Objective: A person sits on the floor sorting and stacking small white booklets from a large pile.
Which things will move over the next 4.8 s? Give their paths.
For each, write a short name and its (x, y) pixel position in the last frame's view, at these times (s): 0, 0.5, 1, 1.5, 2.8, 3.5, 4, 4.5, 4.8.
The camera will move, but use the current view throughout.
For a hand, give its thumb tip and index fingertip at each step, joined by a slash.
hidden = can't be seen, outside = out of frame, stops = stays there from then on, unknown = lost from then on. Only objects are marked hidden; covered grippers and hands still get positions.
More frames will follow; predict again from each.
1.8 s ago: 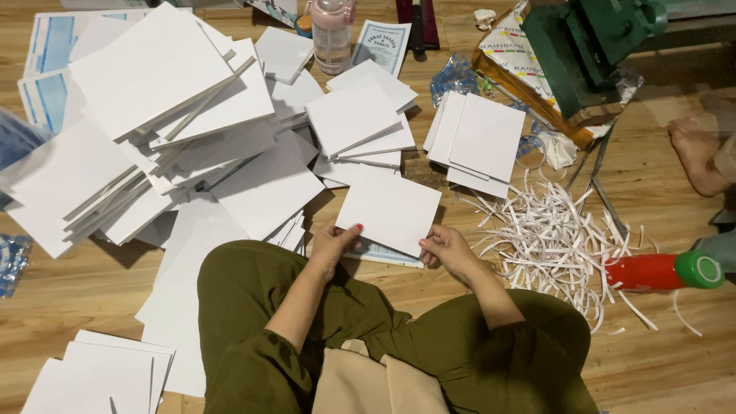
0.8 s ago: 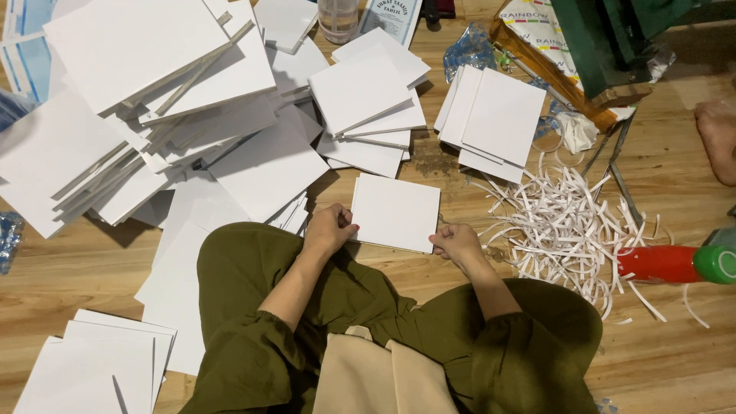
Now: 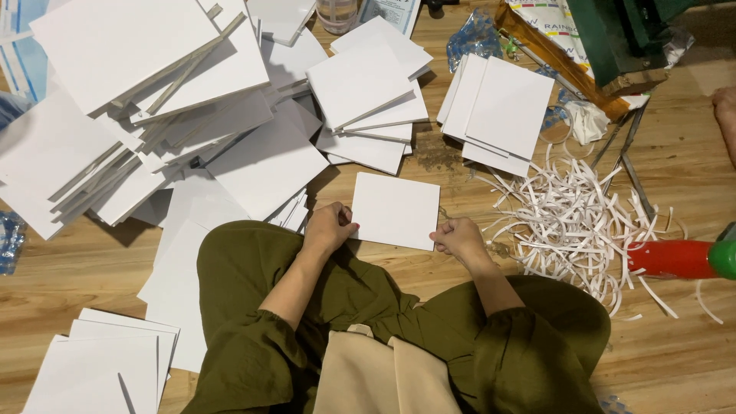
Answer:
left hand: (354, 228)/(348, 223) (354, 229)/(348, 223) (353, 228)/(347, 223) (353, 228)/(347, 223) (351, 228)/(346, 223) (381, 240)/(375, 226) (387, 243)/(375, 227) (367, 243)/(355, 227) (354, 243)/(342, 229)
right hand: (433, 237)/(438, 238) (432, 237)/(437, 238) (432, 237)/(437, 238) (432, 238)/(437, 238) (431, 239)/(436, 240) (411, 239)/(421, 236) (398, 245)/(413, 239) (413, 248)/(432, 238) (420, 254)/(432, 247)

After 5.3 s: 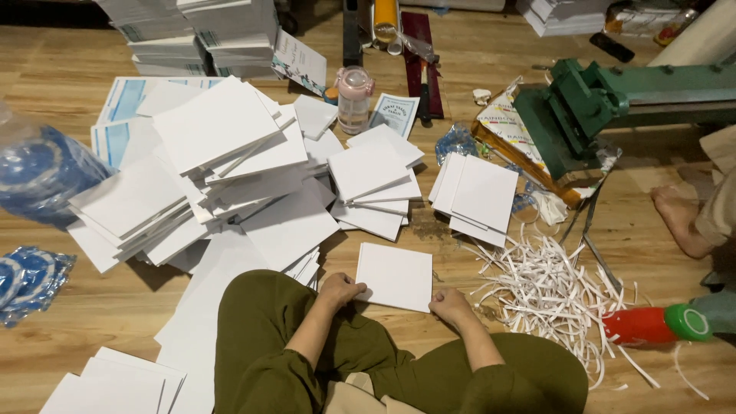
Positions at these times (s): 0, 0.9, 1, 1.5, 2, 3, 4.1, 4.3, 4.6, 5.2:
white paper sheet: (394, 277) (362, 182) (348, 187) stops
booklet with blue-bordered page: (484, 194) (484, 194) (488, 192) (484, 196) (454, 204) (386, 278) (383, 274) (379, 276) (372, 273) (369, 273)
thin white backing strip: hidden hidden hidden hidden hidden hidden hidden hidden (372, 306) (461, 298)
left hand: (363, 293)/(352, 291) (361, 224)/(336, 209) (363, 241)/(347, 225) (364, 259)/(362, 241) (405, 256)/(400, 242) (352, 287)/(347, 289) stops
right hand: (431, 310)/(433, 309) (471, 230)/(476, 231) (467, 214)/(481, 214) (467, 210)/(482, 193) (458, 234)/(465, 225) (375, 307)/(373, 298) (362, 303)/(364, 303) (361, 300)/(363, 302) (367, 310)/(368, 303) (491, 299)/(495, 299)

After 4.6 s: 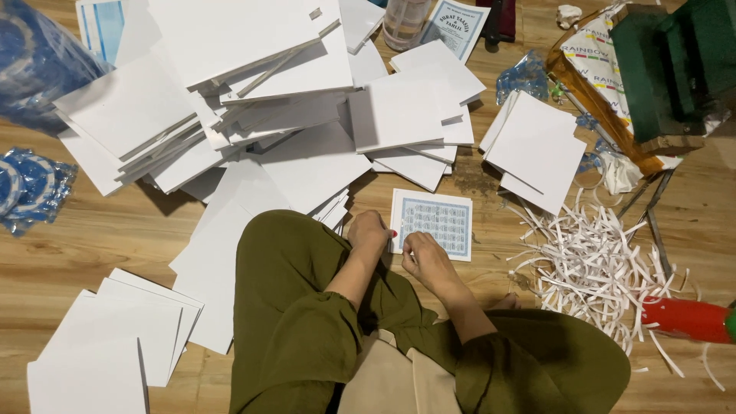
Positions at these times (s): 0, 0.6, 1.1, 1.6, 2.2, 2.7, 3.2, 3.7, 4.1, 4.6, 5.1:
booklet with blue-bordered page: (431, 224) (431, 226) (455, 250) (455, 250) hidden hidden hidden hidden hidden hidden hidden
white paper sheet: (314, 168) (314, 168) (306, 168) (420, 216) (434, 214) (427, 220) stops
thin white backing strip: (412, 253) (505, 256) hidden hidden hidden hidden hidden hidden hidden hidden hidden
left hand: (390, 234)/(383, 233) (392, 232)/(383, 231) (349, 186)/(331, 154) (432, 239)/(447, 221) (400, 233)/(397, 218) (395, 233)/(389, 228) stops
right hand: (405, 256)/(408, 249) (541, 262)/(544, 262) (506, 256)/(515, 241) (486, 233)/(461, 248) (472, 241)/(474, 241) (466, 247)/(472, 244) (467, 249)/(472, 246) stops

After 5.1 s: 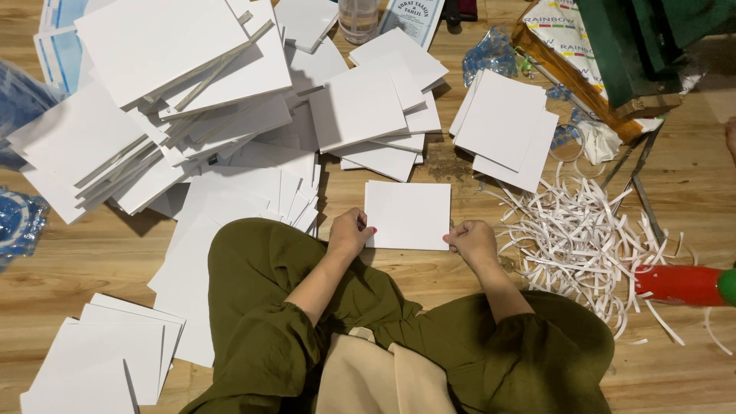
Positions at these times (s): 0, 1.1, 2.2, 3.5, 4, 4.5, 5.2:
white paper sheet: (408, 215) (409, 216) (408, 215) (406, 166) (341, 99) stops
booklet with blue-bordered page: (499, 120) (499, 120) (499, 120) (499, 120) (498, 105) (543, 108) (425, 205)
left hand: (371, 231)/(365, 227) (372, 233)/(365, 228) (404, 248)/(389, 227) (366, 194)/(342, 171) (348, 181)/(327, 153) (406, 203)/(412, 194) (371, 208)/(377, 184)
right hand: (446, 242)/(451, 240) (445, 242)/(450, 239) (421, 251)/(432, 238) (477, 208)/(477, 208) (455, 141)/(483, 105) (553, 121)/(562, 110) (488, 203)/(489, 186)

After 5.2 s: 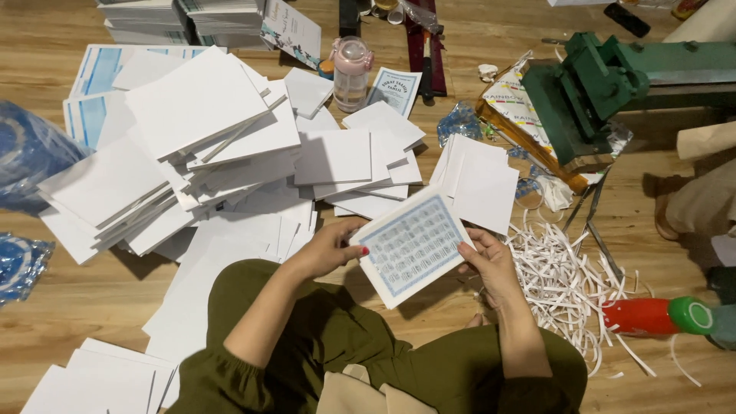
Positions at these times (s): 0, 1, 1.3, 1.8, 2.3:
booklet with blue-bordered page: (413, 246) (393, 260) stops
left hand: (367, 248)/(372, 227) (357, 274)/(349, 272) (358, 274)/(347, 271) stops
right hand: (467, 243)/(467, 228) (361, 291)/(366, 291) (367, 291)/(369, 289) (366, 285)/(367, 284) (369, 295)/(368, 289)

